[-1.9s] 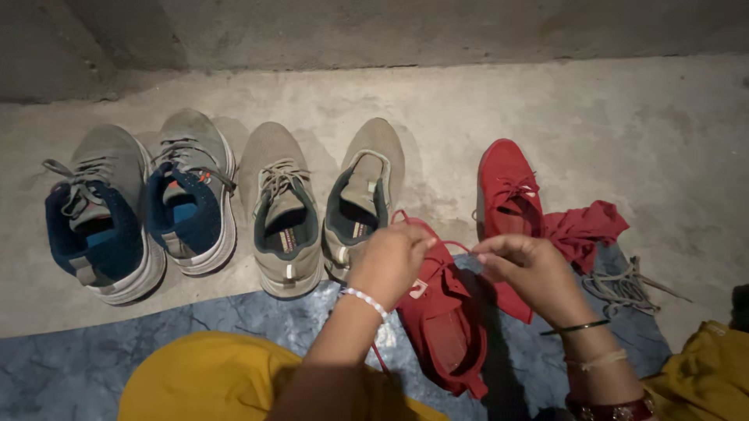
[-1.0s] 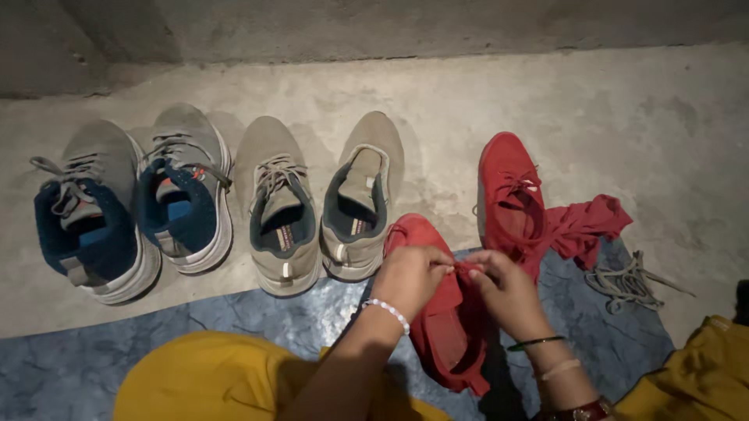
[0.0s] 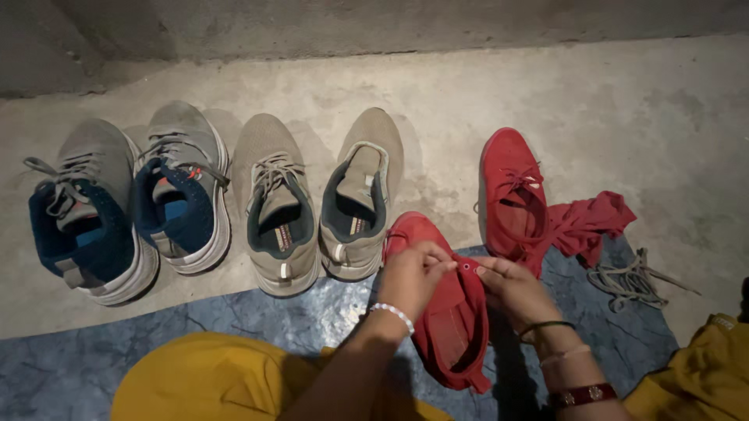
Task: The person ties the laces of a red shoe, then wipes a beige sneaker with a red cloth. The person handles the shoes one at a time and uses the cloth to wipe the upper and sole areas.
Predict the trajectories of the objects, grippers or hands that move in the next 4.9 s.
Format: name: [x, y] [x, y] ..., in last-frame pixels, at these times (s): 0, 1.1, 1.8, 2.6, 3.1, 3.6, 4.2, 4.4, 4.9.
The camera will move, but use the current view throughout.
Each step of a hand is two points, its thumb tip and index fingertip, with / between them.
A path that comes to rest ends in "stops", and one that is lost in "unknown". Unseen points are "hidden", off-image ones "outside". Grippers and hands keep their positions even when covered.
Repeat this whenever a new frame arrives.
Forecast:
red shoe with white logo: [442, 304] [445, 306] [445, 304] [462, 316] [440, 299] [450, 306] [458, 324] [451, 324] [449, 320]
left hand: [453, 265]/[444, 262] [438, 248]/[444, 239] [451, 310]/[423, 269] [465, 322]/[443, 301] [459, 319]/[445, 305] [461, 333]/[452, 315] [451, 324]/[443, 304] [433, 316]/[421, 300] [428, 298]/[422, 284]
right hand: [481, 268]/[466, 264] [509, 252]/[502, 253] [638, 233]/[627, 226] [725, 274]/[722, 254] outside outside outside/[748, 270] outside [714, 284]/[706, 271]

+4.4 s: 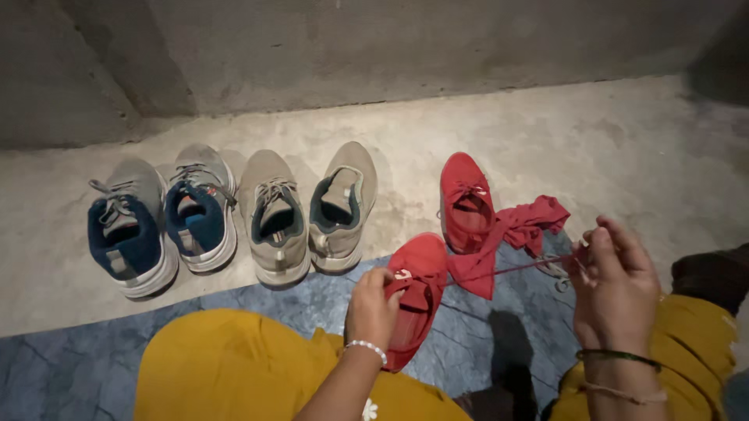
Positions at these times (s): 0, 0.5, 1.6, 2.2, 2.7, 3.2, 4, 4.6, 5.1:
left hand: [401, 293]/[390, 279] [396, 279]/[393, 271] [402, 282]/[395, 278] [389, 278]/[387, 276] [386, 280]/[386, 275] [392, 280]/[390, 275] [348, 257]/[350, 257] [298, 243]/[302, 242] [388, 293]/[383, 293]
right hand: [603, 234]/[602, 222] [580, 236]/[578, 229] [544, 231]/[545, 220] [473, 226]/[470, 220] [411, 279]/[412, 275] [407, 277]/[409, 273] [470, 278]/[468, 269] [440, 302]/[443, 288] [440, 303]/[445, 289]

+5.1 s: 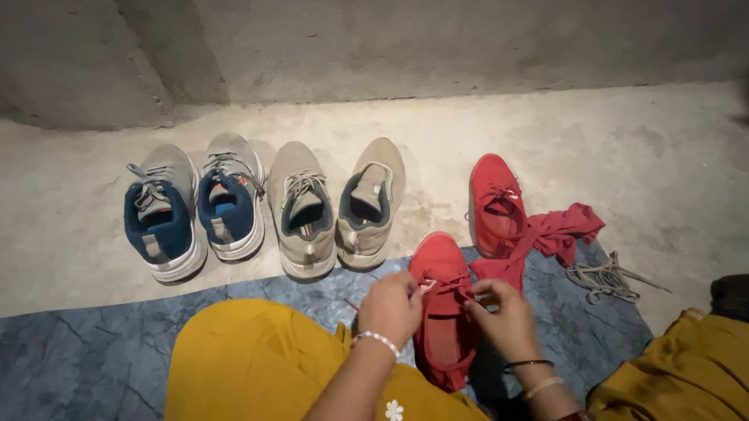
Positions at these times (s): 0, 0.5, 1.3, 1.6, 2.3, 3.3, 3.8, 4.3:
red shoe with white logo: [444, 306] [442, 307] [447, 321] [451, 319] [448, 312] [452, 316] [451, 316] [447, 306]
left hand: [419, 292]/[413, 292] [404, 277]/[385, 264] [481, 264]/[470, 251] [476, 272]/[480, 257] [462, 284]/[470, 275] [468, 290]/[457, 289] [470, 295]/[464, 290] [434, 270]/[423, 257]
right hand: [470, 305]/[474, 292] [473, 301]/[467, 295] [472, 257]/[464, 243] [487, 254]/[480, 231] [477, 300]/[476, 289] [487, 300]/[480, 294] [487, 301]/[481, 297] [555, 242]/[550, 238]

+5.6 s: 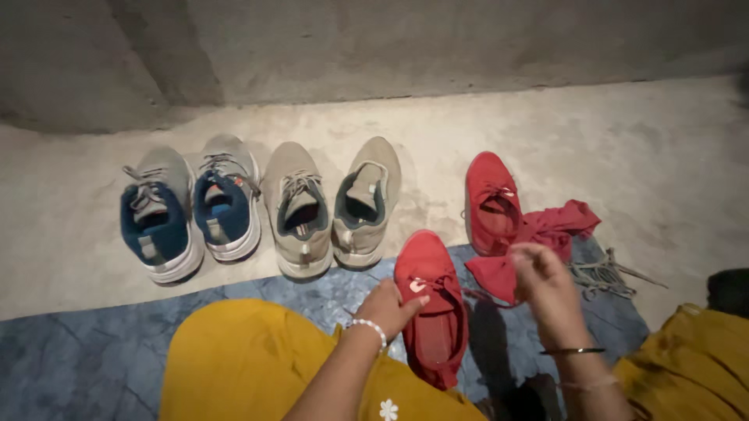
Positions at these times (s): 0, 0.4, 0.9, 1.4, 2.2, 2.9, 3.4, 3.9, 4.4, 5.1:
red shoe with white logo: [431, 306] [428, 307] [427, 306] [427, 306] [424, 308] [425, 312] [426, 313] [419, 314] [416, 315] [414, 309]
left hand: [424, 301]/[396, 299] [383, 275]/[378, 291] [381, 281]/[370, 290] [422, 293]/[410, 294] [398, 286]/[389, 290] [433, 242]/[426, 248] [438, 287]/[437, 281] [445, 278]/[438, 284] [413, 278]/[425, 264] [378, 278]/[370, 289]
right hand: [515, 256]/[510, 249] [484, 307]/[487, 299] [502, 298]/[513, 293] [457, 300]/[460, 293] [470, 313]/[450, 292] [469, 273]/[460, 260] [466, 255]/[459, 254] [463, 239]/[448, 229] [436, 276]/[420, 270] [471, 254]/[472, 253]

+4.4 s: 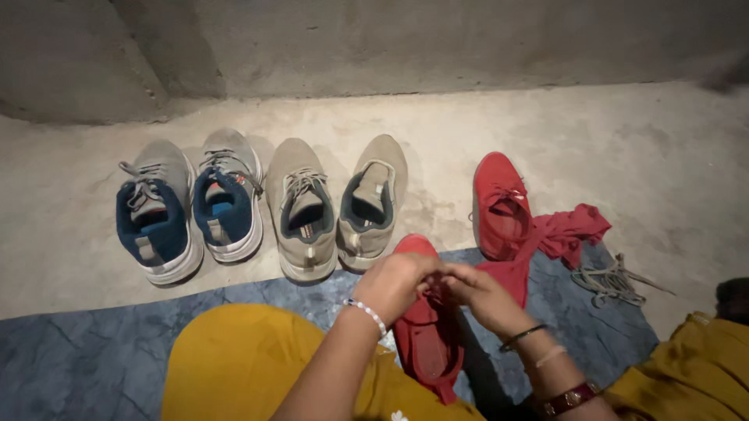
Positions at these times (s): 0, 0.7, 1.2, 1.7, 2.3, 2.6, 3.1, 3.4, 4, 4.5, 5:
left hand: [426, 283]/[439, 269] [387, 281]/[379, 292] [370, 294]/[352, 272] [422, 315]/[403, 302] [413, 270]/[411, 295] [423, 271]/[433, 276] [435, 303]/[433, 300] [438, 295]/[439, 300] [429, 282]/[433, 276] [424, 277]/[435, 280] [419, 296]/[426, 290]
right hand: [448, 280]/[430, 273] [482, 258]/[483, 256] [468, 294]/[468, 272] [448, 299]/[450, 295] [469, 295]/[466, 292] [452, 286]/[442, 280] [436, 294]/[434, 287] [443, 291]/[435, 283] [448, 283]/[449, 279] [447, 293]/[445, 282] [444, 294]/[438, 280]

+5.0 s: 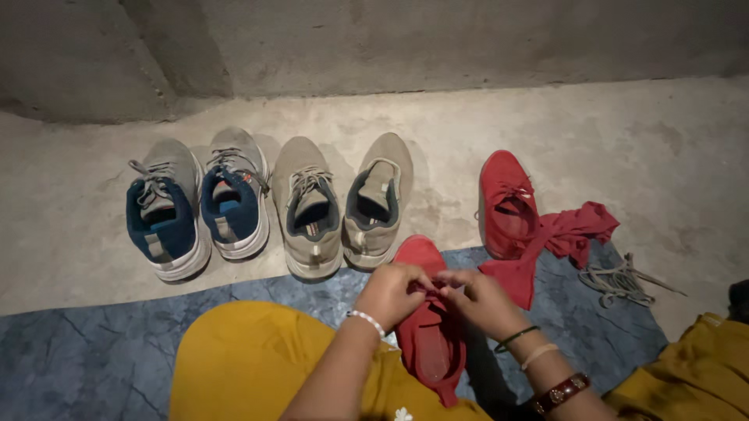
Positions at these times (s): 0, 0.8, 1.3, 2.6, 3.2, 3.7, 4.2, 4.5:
red shoe with white logo: [428, 318] [425, 316] [426, 316] [428, 311] [454, 221] [457, 179] [457, 175] [450, 125]
red lace-up shoe: [508, 203] [508, 203] [508, 203] [508, 203] [508, 203] [508, 203] [513, 184] [493, 128]
left hand: [422, 294]/[429, 288] [430, 294]/[428, 287] [430, 291]/[425, 282] [418, 300]/[382, 298] [445, 260]/[425, 232] [454, 223]/[435, 204] [459, 213]/[449, 189] [456, 171]/[449, 149]
right hand: [447, 293]/[441, 278] [445, 283]/[436, 293] [454, 282]/[451, 288] [460, 287]/[456, 304] [473, 250]/[477, 241] [479, 224]/[508, 205] [492, 206]/[500, 202] [493, 148]/[497, 146]

